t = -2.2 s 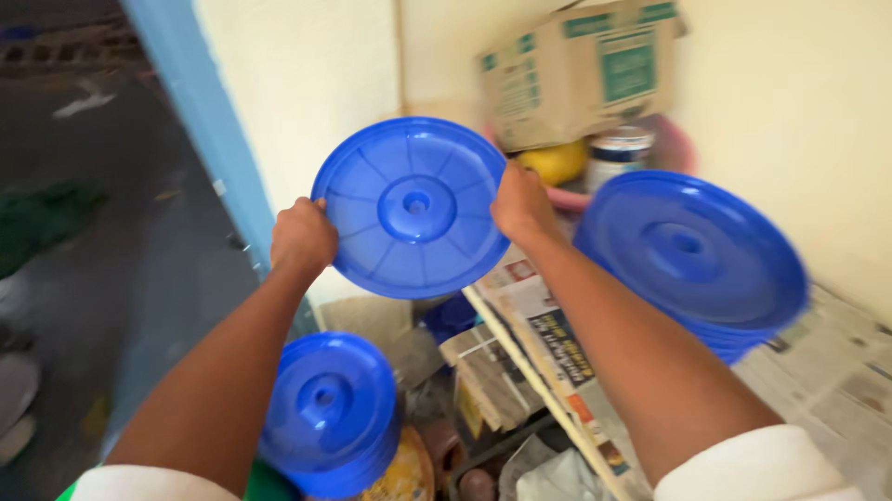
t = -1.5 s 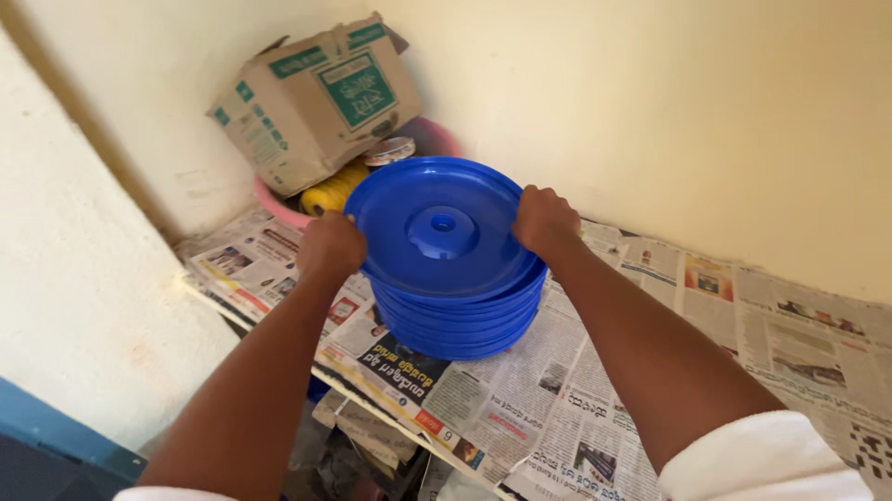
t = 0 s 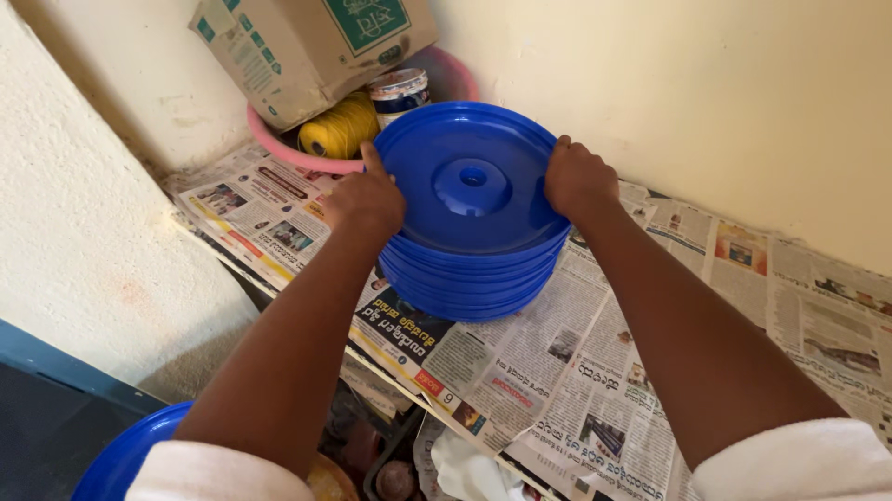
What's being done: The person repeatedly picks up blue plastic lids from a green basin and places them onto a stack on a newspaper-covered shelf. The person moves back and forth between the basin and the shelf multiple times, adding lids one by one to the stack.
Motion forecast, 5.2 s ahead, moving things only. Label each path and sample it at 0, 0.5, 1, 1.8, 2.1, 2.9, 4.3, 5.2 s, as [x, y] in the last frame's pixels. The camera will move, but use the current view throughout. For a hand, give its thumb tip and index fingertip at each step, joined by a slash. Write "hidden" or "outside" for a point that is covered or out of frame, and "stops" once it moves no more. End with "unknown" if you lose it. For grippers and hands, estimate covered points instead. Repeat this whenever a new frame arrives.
blue plastic lid: [132, 456] [132, 456] [132, 456] [132, 456] outside [120, 496] [207, 228] [488, 180]
left hand: [393, 175]/[363, 140] [324, 173]/[281, 160] [65, 353]/[15, 345] outside outside outside [51, 284]/[29, 269] [380, 186]/[375, 179]
right hand: [558, 165]/[568, 145] [553, 128]/[574, 127] [239, 157]/[247, 154] [216, 415]/[231, 412] [213, 437]/[231, 428] [217, 431]/[219, 417] [347, 153]/[357, 145] [583, 175]/[598, 146]

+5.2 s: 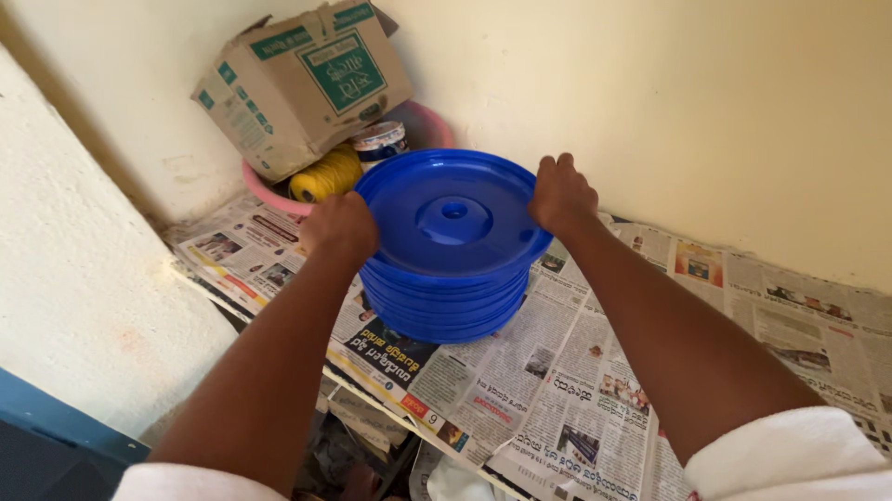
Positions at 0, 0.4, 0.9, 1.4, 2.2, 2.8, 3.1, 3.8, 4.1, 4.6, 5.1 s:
left hand: [358, 224]/[354, 218] [359, 211]/[351, 208] [360, 217]/[359, 219] [357, 211]/[348, 211] [216, 270]/[197, 266] outside outside outside outside outside outside
right hand: [538, 203]/[549, 178] [522, 203]/[532, 182] [519, 207]/[532, 186] [515, 211]/[534, 183] [389, 178]/[385, 158] [167, 345]/[182, 339] [170, 434]/[185, 421] [218, 477]/[230, 465] [217, 475]/[227, 467] [221, 475]/[228, 468] [234, 481]/[234, 476]

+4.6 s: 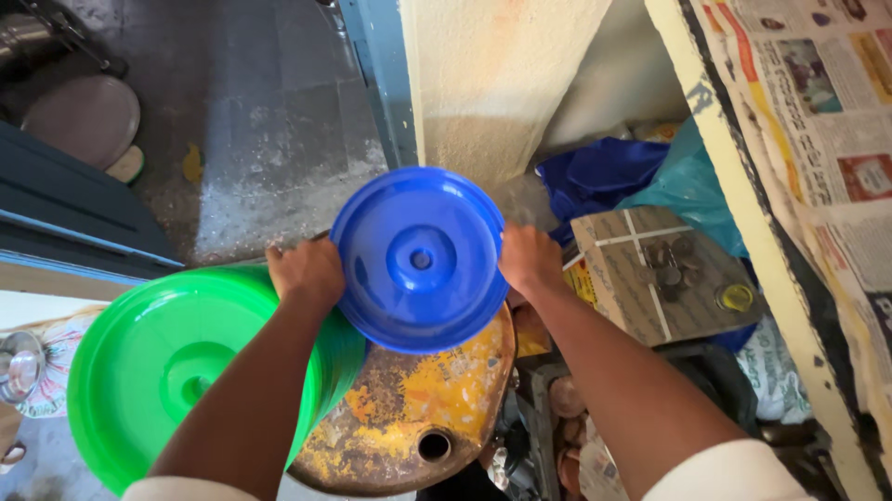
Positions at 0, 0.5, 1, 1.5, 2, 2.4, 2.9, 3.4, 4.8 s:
blue plastic lid: [421, 259] [420, 266] [427, 246] [469, 136] outside outside outside outside outside
left hand: [324, 261]/[327, 257] [329, 258]/[323, 260] [326, 252]/[315, 248] [324, 160]/[310, 146] outside unknown
right hand: [505, 242]/[509, 239] [516, 261]/[514, 253] [520, 247]/[528, 226] [679, 127]/[685, 100] outside unknown

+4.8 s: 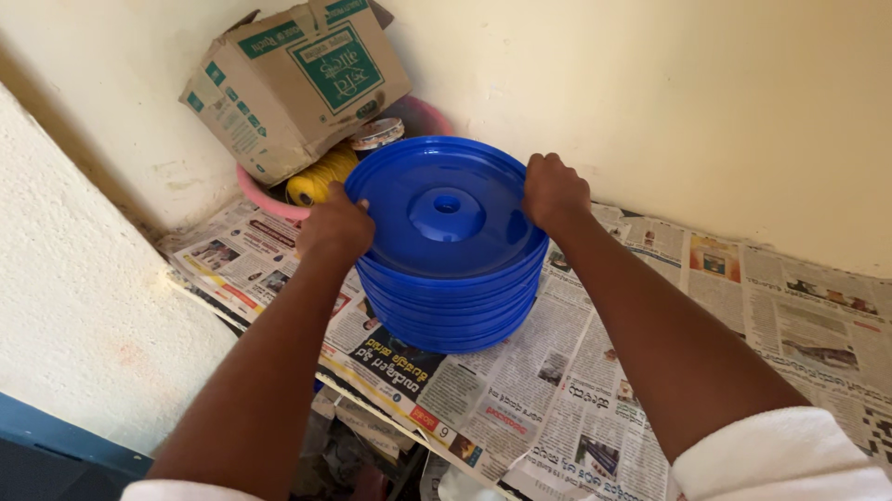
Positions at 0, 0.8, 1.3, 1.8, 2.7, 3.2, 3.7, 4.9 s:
blue plastic lid: [446, 207] [445, 203] [447, 205] [458, 202] [512, 158] [523, 142] [529, 134] [522, 147]
stack of blue plastic lids: [450, 292] [450, 292] [450, 292] [437, 279] [497, 227] [510, 207] [515, 193] [531, 189]
left hand: [364, 201]/[339, 194] [356, 193]/[338, 198] [355, 211]/[350, 220] [403, 269]/[357, 226] [498, 250]/[423, 192] [515, 224]/[442, 171] [525, 215]/[452, 162] [330, 355]/[294, 286]
right hand: [530, 198]/[540, 178] [516, 206]/[530, 182] [525, 195]/[535, 160] [490, 311]/[557, 239] [538, 256]/[594, 214] [523, 252]/[599, 208] [524, 229]/[604, 193] [356, 331]/[365, 280]

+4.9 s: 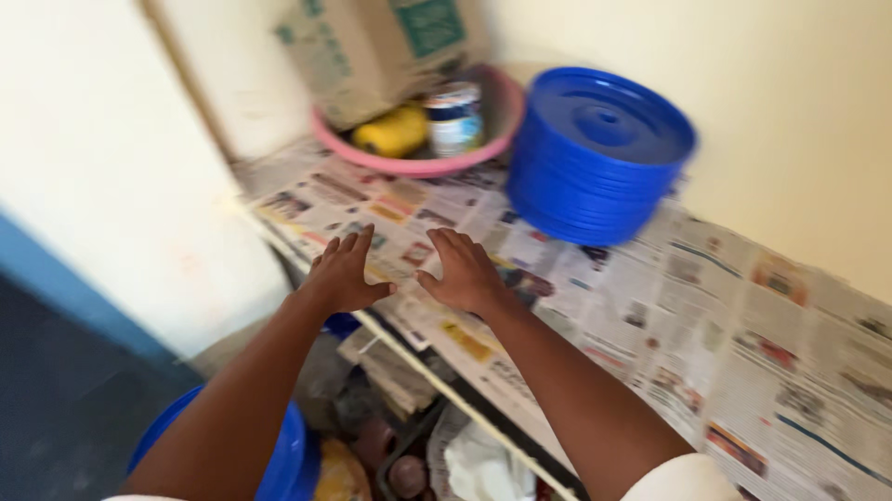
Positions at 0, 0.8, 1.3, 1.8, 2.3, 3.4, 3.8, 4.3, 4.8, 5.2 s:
blue plastic lid: [223, 452] [223, 452] [209, 457] [223, 460] [222, 440] [391, 261] [488, 282] [496, 292] stops
left hand: [392, 293]/[367, 224] [157, 431]/[104, 381] [139, 495]/[98, 493] [114, 500]/[109, 491] [109, 492]/[108, 488] [277, 271]/[270, 263] [412, 271]/[399, 264] [432, 279]/[415, 270] [426, 278]/[414, 256] [428, 281]/[415, 254]
right hand: [421, 275]/[434, 230] [207, 370]/[214, 319] [253, 411]/[269, 391] [267, 410]/[276, 406] [266, 388]/[272, 387] [477, 241]/[483, 243] [585, 278]/[591, 278] [587, 287]/[589, 284] [581, 297]/[584, 290] [584, 290]/[589, 286]

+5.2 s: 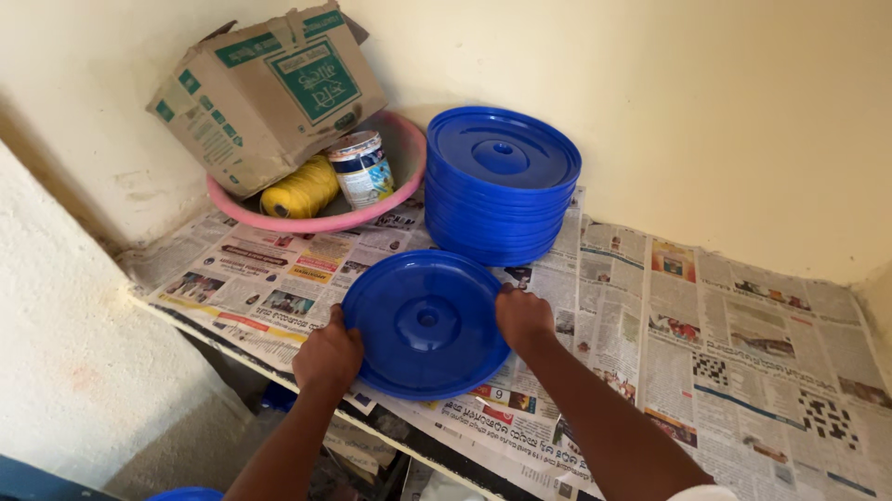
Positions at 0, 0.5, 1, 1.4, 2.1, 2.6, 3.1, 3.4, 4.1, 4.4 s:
blue plastic lid: [185, 495] [185, 495] [185, 495] [185, 495] outside outside outside outside outside outside
left hand: [353, 332]/[334, 306] [278, 333]/[263, 320] [38, 498]/[11, 492] outside outside outside outside outside outside outside
right hand: [509, 305]/[513, 300] [485, 275]/[494, 278] [247, 335]/[259, 329] [144, 436]/[169, 430] outside outside outside outside outside/[191, 490] [179, 455]/[180, 444]

